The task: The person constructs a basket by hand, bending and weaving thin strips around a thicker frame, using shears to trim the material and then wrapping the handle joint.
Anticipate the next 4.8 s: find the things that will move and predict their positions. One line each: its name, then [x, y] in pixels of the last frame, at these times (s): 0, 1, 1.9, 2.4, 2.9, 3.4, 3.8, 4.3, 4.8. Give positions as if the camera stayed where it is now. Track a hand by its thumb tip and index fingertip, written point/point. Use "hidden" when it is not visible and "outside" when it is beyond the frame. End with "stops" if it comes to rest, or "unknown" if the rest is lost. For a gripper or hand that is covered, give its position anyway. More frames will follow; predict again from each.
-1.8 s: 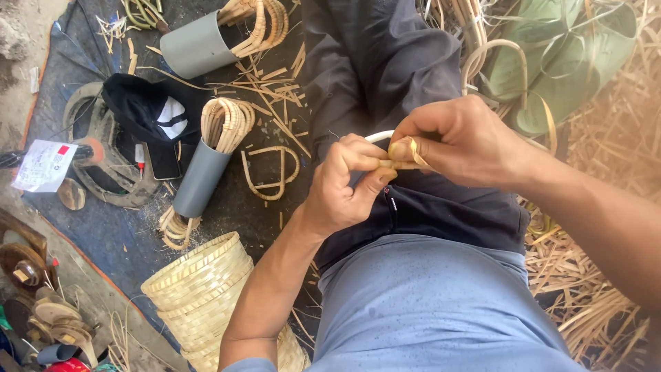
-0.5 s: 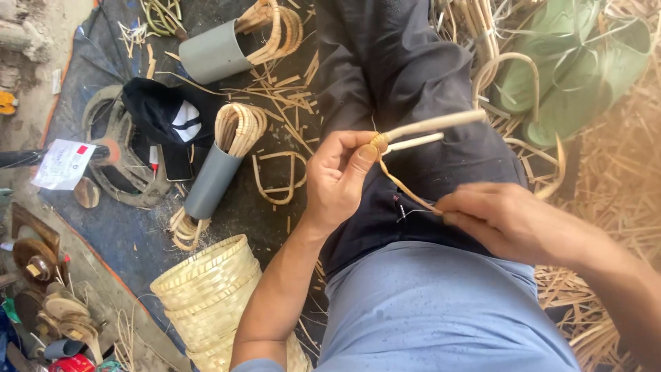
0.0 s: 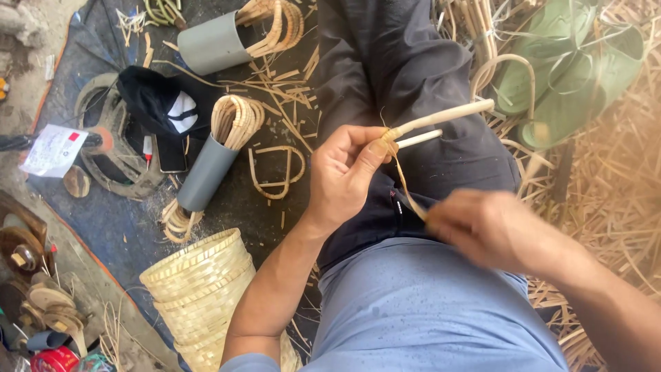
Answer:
U-shaped rattan handle: [407, 127] [407, 132] [407, 131] [407, 131] [407, 132] [406, 164] [426, 167] [421, 164] [423, 169]
thin flat binding strip: [415, 205] [413, 217] [411, 174] [410, 183] [420, 288] [438, 241] [405, 91] [458, 93] [338, 80]
left hand: [383, 144]/[387, 136] [379, 150]/[387, 138] [379, 146]/[387, 137] [380, 148]/[388, 139] [377, 145]/[383, 135] [402, 175]/[409, 163] [409, 177]/[398, 161] [405, 173]/[386, 166] [412, 178]/[394, 172]
right hand: [437, 230]/[435, 218] [452, 263]/[415, 234] [425, 196]/[423, 180] [430, 205]/[419, 192] [406, 230]/[389, 210] [428, 162]/[413, 149] [399, 105]/[403, 104] [411, 107]/[410, 110] [392, 115]/[398, 114]

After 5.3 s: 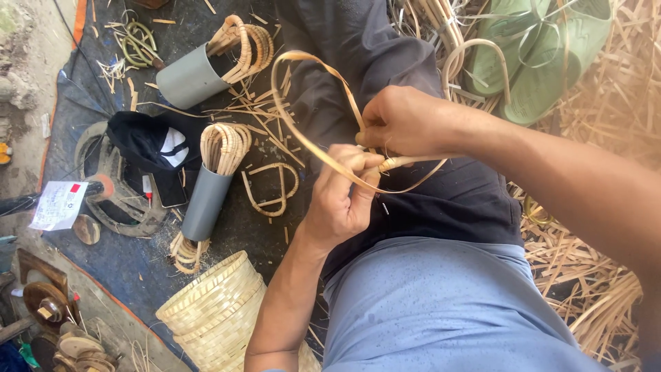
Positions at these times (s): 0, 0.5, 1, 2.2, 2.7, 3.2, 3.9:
U-shaped rattan handle: [398, 161] [385, 139] [381, 128] [370, 132] [384, 140] [400, 165] [383, 150]
thin flat binding strip: [285, 112] [356, 123] [404, 73] [394, 228] [415, 252] [381, 296] [301, 212]
left hand: [377, 168]/[376, 158] [362, 151]/[363, 142] [352, 145]/[360, 137] [346, 152]/[354, 143] [359, 158]/[366, 149] [385, 178]/[377, 166] [365, 158]/[367, 149]
right hand: [362, 132]/[373, 135] [425, 139]/[434, 128] [579, 131]/[586, 114] [406, 229]/[406, 225] [385, 204]/[364, 191] [383, 149]/[382, 139] [393, 173]/[402, 150]

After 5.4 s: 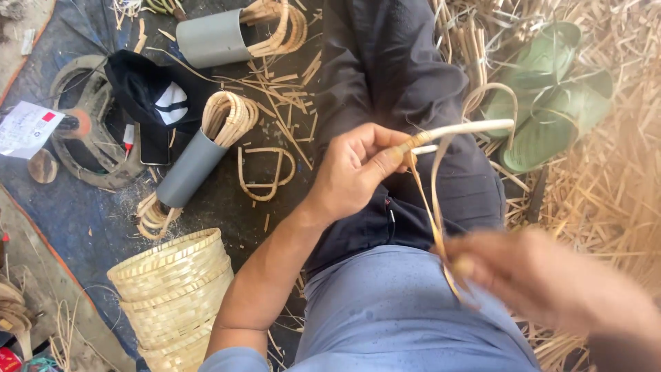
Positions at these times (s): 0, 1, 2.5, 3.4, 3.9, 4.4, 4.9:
U-shaped rattan handle: [430, 134] [441, 169] [447, 142] [448, 165] [446, 137] [445, 143] [440, 131]
thin flat binding strip: [436, 232] [331, 189] [423, 170] [341, 218] [339, 225] [441, 117] [428, 202]
left hand: [399, 148]/[407, 141] [416, 176]/[414, 157] [416, 151]/[420, 146] [416, 170]/[424, 155] [412, 134]/[417, 127] [411, 149]/[417, 138] [412, 144]/[418, 135]
right hand: [459, 258]/[447, 240] [411, 147]/[415, 159] [429, 202]/[423, 179] [415, 143]/[416, 154] [402, 270]/[405, 220] [619, 124]/[638, 87] [477, 193]/[459, 169]

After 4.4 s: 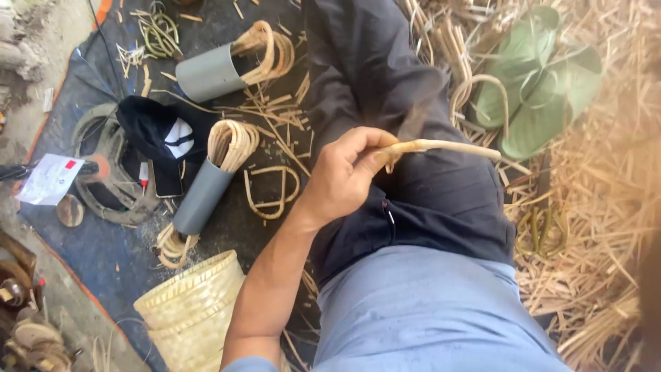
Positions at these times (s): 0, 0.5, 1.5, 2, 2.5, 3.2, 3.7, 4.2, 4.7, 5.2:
U-shaped rattan handle: [417, 145] [413, 134] [424, 162] [421, 138] [414, 132] [449, 165] [468, 195] [396, 159] [389, 150] [404, 168]
thin flat binding strip: [415, 119] [411, 203] [395, 220] [386, 216] [409, 207] [444, 194] [453, 209] [399, 180] [386, 176] [413, 179]
left hand: [385, 154]/[390, 143] [387, 149]/[393, 140] [401, 170]/[400, 155] [389, 137]/[388, 127] [383, 144]/[386, 132] [437, 202]/[451, 178] [441, 209]/[448, 192] [387, 179]/[380, 165] [365, 163]/[373, 155] [388, 183]/[392, 169]
right hand: [584, 109]/[597, 71] [457, 189]/[436, 169] [400, 144]/[410, 146] [402, 227]/[409, 179] unknown

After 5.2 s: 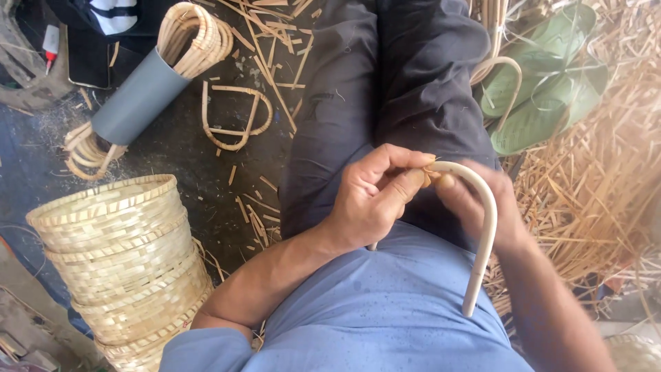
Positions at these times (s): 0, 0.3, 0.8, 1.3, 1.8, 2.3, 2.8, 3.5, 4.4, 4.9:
U-shaped rattan handle: [444, 166] [442, 169] [421, 141] [420, 133] [410, 128] [429, 157] [401, 116] [440, 161] [390, 135] [414, 159]
thin flat binding strip: [431, 176] [428, 158] [414, 153] [412, 154] [411, 171] [415, 140] [400, 161] [423, 120] [393, 187] [418, 167]
left hand: [420, 178]/[428, 164] [421, 180]/[423, 169] [401, 155]/[406, 137] [394, 151]/[401, 135] [380, 148]/[385, 129] [408, 169]/[408, 156] [374, 137]/[381, 122] [411, 171]/[419, 156] [363, 151]/[373, 135] [385, 171]/[394, 155]
right hand: [442, 183]/[435, 181] [438, 149]/[439, 138] [425, 169]/[425, 159] [424, 181]/[426, 166] [429, 198]/[424, 192] [445, 133]/[436, 124] [424, 201]/[419, 182] [435, 91]/[438, 95] [409, 229]/[415, 219] [433, 174]/[427, 178]

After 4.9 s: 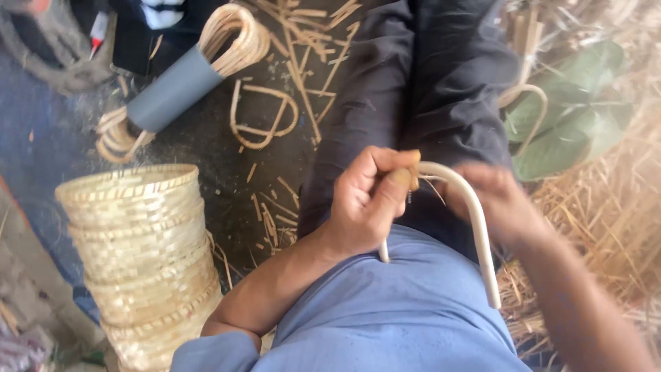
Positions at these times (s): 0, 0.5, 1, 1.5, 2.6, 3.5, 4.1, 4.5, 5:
U-shaped rattan handle: [432, 168] [415, 156] [396, 153] [422, 171] [403, 161] [376, 147] [383, 148] [384, 147] [388, 152]
thin flat binding strip: [432, 180] [409, 182] [402, 193] [419, 147] [395, 179] [384, 145] [375, 184] [370, 190] [381, 118]
left hand: [403, 177]/[412, 163] [391, 160]/[395, 152] [365, 164]/[371, 152] [403, 178]/[403, 169] [377, 166]/[380, 159] [365, 156]/[362, 144] [358, 153]/[362, 142] [357, 152]/[365, 141] [366, 161]/[368, 148]
right hand: [447, 187]/[440, 191] [434, 233]/[425, 204] [419, 223]/[420, 218] [457, 137]/[444, 128] [433, 215]/[408, 191] [398, 150]/[399, 133] [389, 217]/[378, 199] [381, 227]/[376, 215] [394, 103]/[394, 100]

